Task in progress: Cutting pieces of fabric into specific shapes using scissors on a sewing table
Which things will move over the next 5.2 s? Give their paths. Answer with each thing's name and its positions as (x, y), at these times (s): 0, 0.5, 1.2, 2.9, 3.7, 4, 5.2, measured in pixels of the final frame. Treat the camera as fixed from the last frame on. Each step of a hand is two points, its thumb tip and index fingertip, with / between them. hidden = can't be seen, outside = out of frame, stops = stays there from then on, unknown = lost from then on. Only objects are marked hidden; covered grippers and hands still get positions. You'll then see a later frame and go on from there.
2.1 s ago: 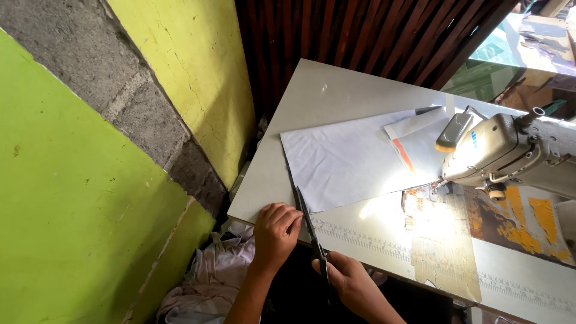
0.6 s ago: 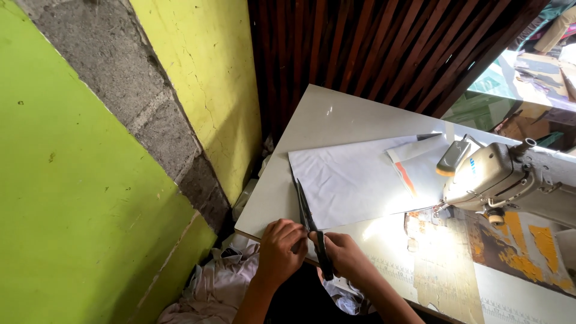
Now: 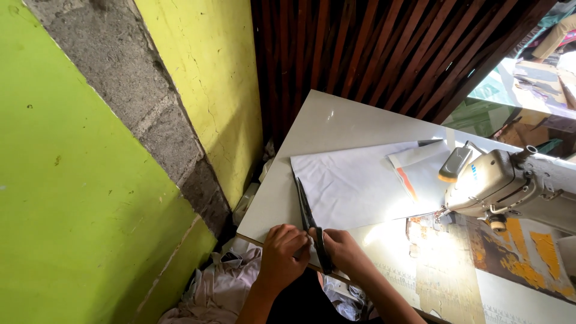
black tailor's scissors: (312, 225) (308, 218) (306, 210) (373, 254) outside (538, 291) (537, 291)
large pale grey fabric panel: (371, 184) (371, 184) (371, 184) (371, 184) (357, 194) (336, 203) (402, 249)
thin fabric trimming strip: hidden hidden (301, 221) (344, 286) hidden hidden hidden
left hand: (306, 244)/(306, 245) (306, 246)/(306, 247) (306, 247)/(310, 248) outside (366, 223)/(355, 195) (310, 234)/(302, 204) (363, 224)/(357, 196)
right hand: (310, 228)/(322, 250) (307, 221)/(319, 242) (305, 208)/(317, 231) (379, 272)/(393, 287) outside (530, 311)/outside (426, 266)/(444, 246)

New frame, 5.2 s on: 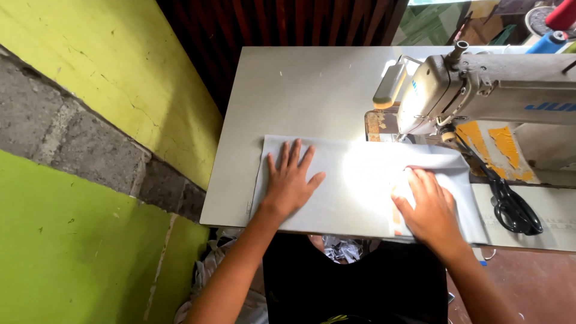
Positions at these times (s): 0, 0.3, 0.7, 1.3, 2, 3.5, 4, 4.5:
black tailor's scissors: (498, 187) (498, 187) (498, 187) (498, 187) (498, 187) (515, 203) (436, 233) (338, 270)
large pale grey fabric panel: (364, 187) (370, 173) (358, 169) (355, 168) (355, 167) (354, 169) (353, 171) (353, 165)
left hand: (324, 174)/(312, 147) (316, 153)/(311, 130) (283, 167)/(280, 143) (280, 160)/(278, 136) (282, 162)/(278, 136) (286, 131)/(285, 113) (286, 128)/(283, 108) (278, 123)/(274, 105)
right hand: (394, 195)/(408, 169) (401, 179)/(411, 159) (361, 190)/(365, 163) (361, 187)/(365, 161) (372, 194)/(376, 167) (517, 238)/(524, 233) unknown

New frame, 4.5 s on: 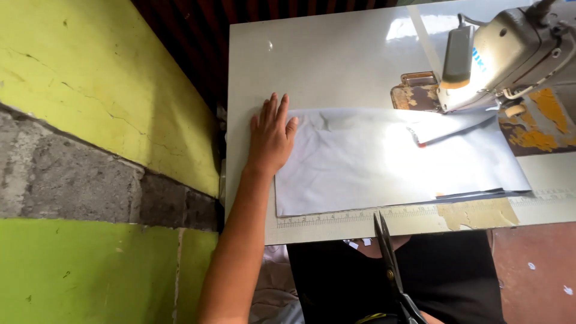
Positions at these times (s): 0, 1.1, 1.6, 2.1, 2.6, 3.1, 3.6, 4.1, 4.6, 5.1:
black tailor's scissors: (394, 281) (387, 273) (380, 269) (377, 270) (383, 270) (378, 268) (379, 269) (378, 252) (376, 252) (376, 235)
right hand: (388, 313)/(376, 317) (399, 315)/(397, 322) (383, 306)/(397, 317) (379, 304)/(392, 315) (385, 303)/(396, 317) (379, 307)/(393, 318) (377, 306)/(394, 318) (376, 280)/(392, 296) (374, 283)/(384, 295) (373, 257)/(388, 272)

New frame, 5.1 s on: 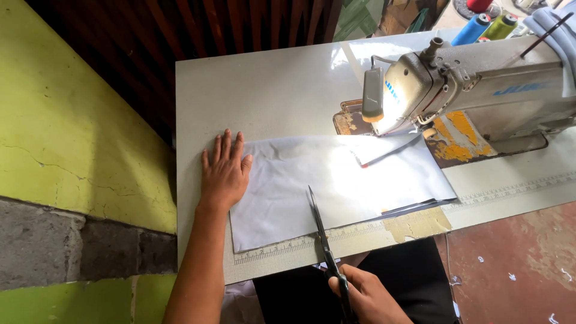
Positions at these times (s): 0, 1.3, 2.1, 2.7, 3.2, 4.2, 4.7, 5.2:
black tailor's scissors: (328, 257) (320, 227) (316, 214) (314, 206) (311, 200) (307, 189) (349, 225) (469, 268)
large pale grey fabric panel: (340, 187) (340, 184) (340, 184) (339, 184) (339, 183) (337, 182) (377, 179) (377, 179)
left hand: (250, 157)/(239, 134) (249, 157)/(239, 134) (249, 157)/(239, 135) (248, 157)/(238, 134) (249, 156)/(239, 134) (248, 156)/(238, 134) (246, 153)/(234, 128) (306, 187)/(297, 153)
right hand: (330, 279)/(346, 292) (320, 241)/(335, 263) (314, 221)/(325, 243) (312, 212)/(328, 232) (309, 207)/(329, 224) (301, 192)/(321, 210) (360, 246)/(367, 261) (482, 300)/(474, 309)

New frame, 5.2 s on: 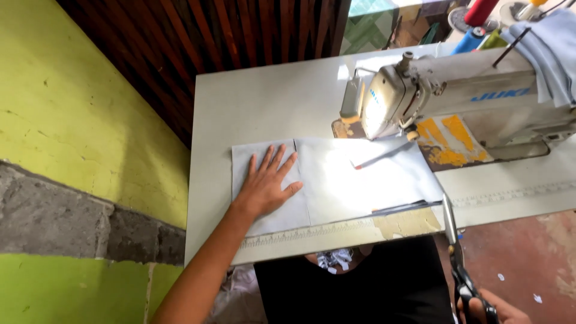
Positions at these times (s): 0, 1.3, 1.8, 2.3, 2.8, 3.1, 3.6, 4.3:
black tailor's scissors: (457, 265) (475, 173) stops
large pale grey fabric panel: (369, 176) (369, 176) (365, 180) (307, 211) (330, 210) (340, 210) (344, 211) (328, 199)
small pale grey fabric rectangle: (269, 187) (253, 119) stops
left hand: (301, 182)/(295, 153) (274, 125)/(265, 106) (341, 188)/(331, 161) (288, 233)/(276, 201) (282, 234)/(273, 201) (282, 235)/(272, 201) (272, 237)/(265, 204) (265, 192)/(255, 168)
right hand: (468, 297)/(462, 307) (480, 197)/(491, 195) (425, 194)/(423, 178) (325, 231)/(327, 218) (410, 196)/(402, 180) (443, 194)/(450, 172) (331, 208)/(328, 184) (301, 192)/(300, 163)

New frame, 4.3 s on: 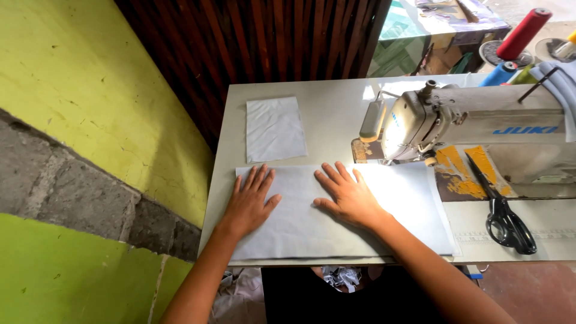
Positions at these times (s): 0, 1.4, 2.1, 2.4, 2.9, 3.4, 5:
large pale grey fabric panel: (340, 212) (348, 194) (352, 195) (350, 193) stops
small pale grey fabric rectangle: (275, 130) (275, 130) (275, 130) (275, 130) (269, 114) stops
left hand: (280, 197)/(273, 173) (289, 191)/(281, 168) (286, 191)/(279, 168) (275, 167)/(273, 149) (259, 130)/(262, 119) (237, 199)/(236, 180) (238, 206)/(235, 187)
right hand: (314, 201)/(316, 173) (336, 220)/(332, 189) (332, 223)/(329, 190) (330, 224)/(329, 189) (330, 225)/(329, 190) (348, 211)/(348, 193) unknown

